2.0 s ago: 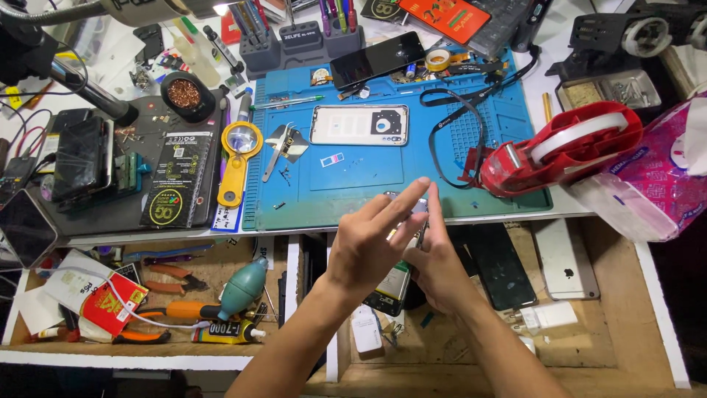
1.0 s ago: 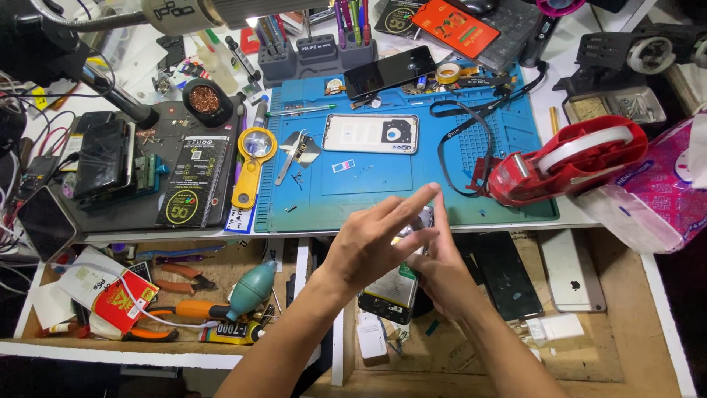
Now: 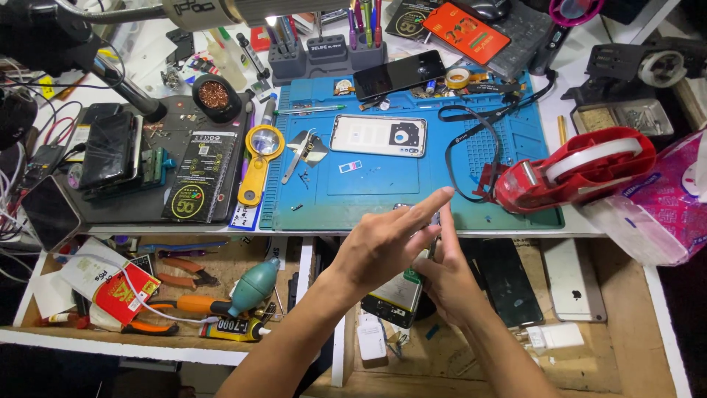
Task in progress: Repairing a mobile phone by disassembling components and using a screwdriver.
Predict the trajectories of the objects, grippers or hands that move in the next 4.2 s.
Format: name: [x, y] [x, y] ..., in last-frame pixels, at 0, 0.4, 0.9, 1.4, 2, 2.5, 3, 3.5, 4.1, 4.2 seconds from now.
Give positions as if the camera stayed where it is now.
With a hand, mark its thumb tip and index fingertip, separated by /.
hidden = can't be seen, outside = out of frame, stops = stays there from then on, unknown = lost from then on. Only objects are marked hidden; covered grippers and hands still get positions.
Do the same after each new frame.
opened phone with exposed battery: [408, 274] [422, 252] [420, 252] [418, 253] [418, 254] [419, 254] [418, 254] [417, 254] [413, 256] [412, 256]
black precision screwdriver: [426, 221] [331, 161] [346, 161] [338, 161] [338, 160] [345, 158] [358, 160] [364, 182] [370, 207] [368, 206]
left hand: [432, 227]/[447, 194] [332, 160]/[312, 127] [355, 161]/[345, 131] [343, 161]/[333, 132] [343, 152]/[335, 124] [351, 154]/[343, 124] [367, 157]/[364, 128] [359, 176]/[341, 150] [371, 203]/[354, 174] [366, 204]/[347, 173]
right hand: [409, 262]/[446, 193] [435, 246]/[449, 196] [432, 248]/[427, 233] [431, 246]/[423, 234] [432, 245]/[423, 232] [431, 245]/[423, 233] [432, 245]/[423, 232] [433, 238]/[423, 226] [430, 229]/[420, 233] [429, 228]/[419, 233]

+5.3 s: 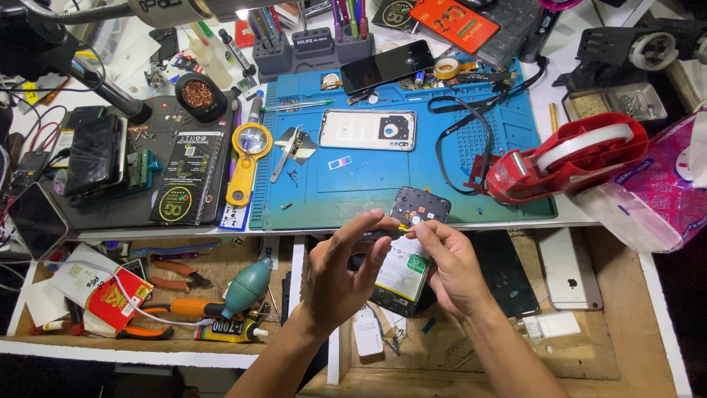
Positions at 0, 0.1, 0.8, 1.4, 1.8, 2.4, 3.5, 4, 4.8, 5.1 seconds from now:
opened phone with exposed battery: [407, 252] [405, 253] [396, 261] [394, 270] [397, 266] [397, 265] [396, 264] [399, 267] [401, 263] [419, 249]
black precision screwdriver: [370, 234] [370, 236] [359, 218] [389, 210] [401, 198] [402, 203] [396, 194] [393, 189] [354, 164] [325, 160]
left hand: [383, 243]/[379, 207] [382, 245]/[377, 210] [374, 221]/[369, 186] [394, 215]/[411, 180] [413, 217]/[431, 172] [414, 196]/[433, 162] [417, 185]/[414, 149] [410, 194]/[405, 143] [366, 163]/[352, 120] [331, 160]/[322, 127]
right hand: [420, 226]/[411, 236] [419, 228]/[410, 236] [404, 259]/[444, 188] [402, 262]/[437, 193] [405, 254]/[442, 189] [406, 256]/[445, 188] [401, 253]/[438, 186] [403, 256]/[441, 189] [413, 254]/[441, 188] [437, 233]/[438, 186]

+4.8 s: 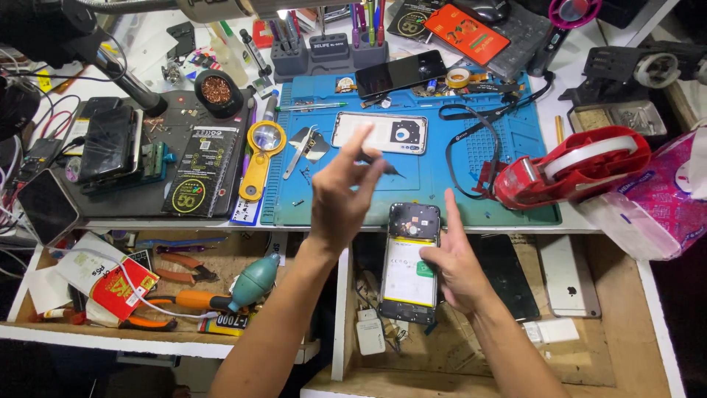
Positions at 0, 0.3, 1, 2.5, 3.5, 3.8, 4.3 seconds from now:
opened phone with exposed battery: [410, 263] [428, 250] [424, 248] [423, 248] [418, 250] [417, 251] [409, 257]
black precision screwdriver: [373, 163] [342, 158] [339, 158] [366, 157] [383, 206] [355, 197] [373, 228]
left hand: [384, 163]/[374, 121] [349, 159]/[342, 127] [346, 151]/[341, 122] [373, 154]/[376, 125] [381, 205]/[366, 172] [347, 198]/[319, 163] [370, 235]/[352, 198]
right hand: [422, 254]/[451, 192] [446, 235]/[448, 190] [451, 232]/[436, 205] [449, 233]/[434, 206] [438, 226]/[428, 232] [434, 227]/[425, 229] [427, 230]/[413, 240]

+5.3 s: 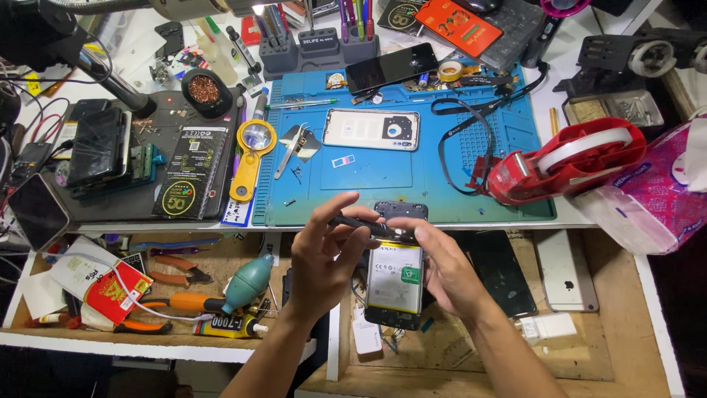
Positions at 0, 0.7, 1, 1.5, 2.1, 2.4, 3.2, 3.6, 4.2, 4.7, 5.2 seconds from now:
black precision screwdriver: [371, 227] [380, 218] [381, 218] [405, 200] [427, 202] [424, 201] [415, 193] [419, 194] [414, 191] [412, 203] [349, 154]
left hand: [365, 233]/[355, 192] [392, 221]/[398, 190] [392, 221]/[400, 189] [419, 204]/[419, 156] [433, 208]/[475, 183] [430, 207]/[470, 179] [439, 195]/[439, 146] [431, 191]/[451, 157] [422, 195]/[443, 152] [429, 190]/[441, 162] [356, 149]/[338, 108]
right hand: [419, 230]/[396, 221] [402, 263]/[437, 191] [402, 267]/[434, 191] [412, 256]/[442, 187] [410, 253]/[446, 198] [412, 251]/[441, 198] [398, 253]/[441, 187] [405, 252]/[443, 191] [409, 256]/[444, 192] [409, 256]/[444, 191] [415, 253]/[453, 187]

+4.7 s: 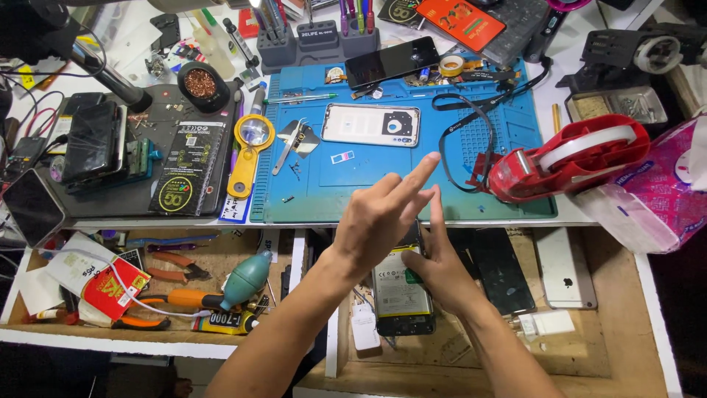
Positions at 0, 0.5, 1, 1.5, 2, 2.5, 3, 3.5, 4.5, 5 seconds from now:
opened phone with exposed battery: [400, 273] [408, 259] [421, 247] [421, 248] [413, 254] [413, 254] [410, 254] [408, 259] [397, 263] [396, 267]
black precision screwdriver: [413, 202] [349, 152] [337, 150] [343, 148] [360, 210] [358, 212] [374, 222] [373, 223] [346, 206] [340, 216]
left hand: [430, 189]/[443, 161] [356, 147]/[338, 105] [343, 142]/[335, 112] [350, 143]/[342, 111] [353, 208]/[332, 174] [355, 214]/[333, 179] [372, 228]/[352, 186] [374, 230]/[363, 187] [351, 211]/[339, 176] [355, 218]/[344, 184]
right hand: [409, 254]/[444, 189] [415, 252]/[454, 186] [429, 231]/[435, 188] [427, 234]/[428, 196] [422, 220]/[415, 214] [418, 222]/[410, 228] [422, 219]/[410, 233] [414, 224]/[397, 230] [405, 257]/[442, 184] [402, 258]/[440, 186]

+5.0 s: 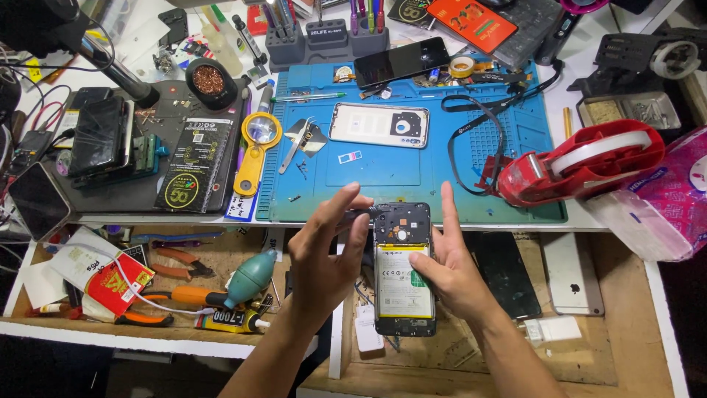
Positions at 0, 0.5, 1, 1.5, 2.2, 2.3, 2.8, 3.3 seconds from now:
black precision screwdriver: [349, 216] [361, 212] [403, 198] [398, 185] [395, 180] [396, 181] [395, 189] [394, 182]
left hand: [364, 218]/[354, 183] [372, 214]/[368, 178] [409, 202]/[439, 173] [422, 190]/[417, 143] [421, 182]/[408, 138] [411, 177]/[414, 142] [409, 182]/[416, 149] [410, 177]/[412, 133]

